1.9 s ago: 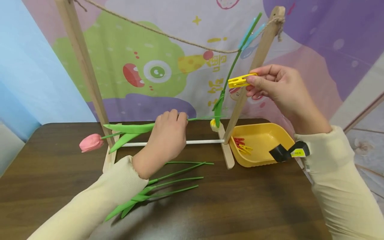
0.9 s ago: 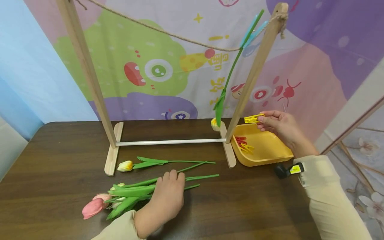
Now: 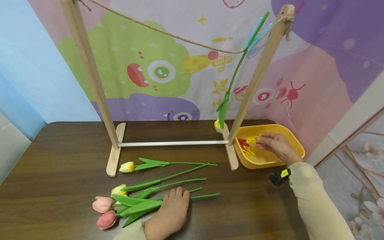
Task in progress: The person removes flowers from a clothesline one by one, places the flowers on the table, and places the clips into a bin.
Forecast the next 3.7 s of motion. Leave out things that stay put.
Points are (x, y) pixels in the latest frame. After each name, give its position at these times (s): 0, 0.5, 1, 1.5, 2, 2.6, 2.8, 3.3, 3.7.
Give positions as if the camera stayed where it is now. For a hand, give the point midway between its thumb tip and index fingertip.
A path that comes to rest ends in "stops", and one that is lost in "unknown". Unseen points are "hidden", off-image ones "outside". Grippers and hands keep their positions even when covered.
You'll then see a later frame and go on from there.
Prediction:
yellow clothespin: (254, 140) (251, 145) stops
left hand: (184, 201) (184, 197) (182, 195) (183, 194) (184, 183) (181, 155) (184, 143) (196, 107) unknown
right hand: (253, 136) (251, 140) (249, 143) (249, 145) (253, 139) (256, 115) (256, 106) (270, 61) unknown

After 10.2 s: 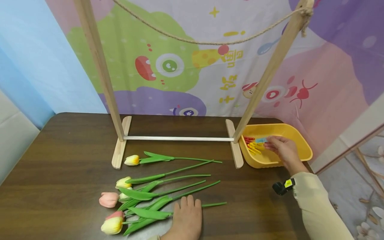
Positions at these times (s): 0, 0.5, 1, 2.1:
yellow tulip: (165, 215) (166, 227) (166, 228) hidden

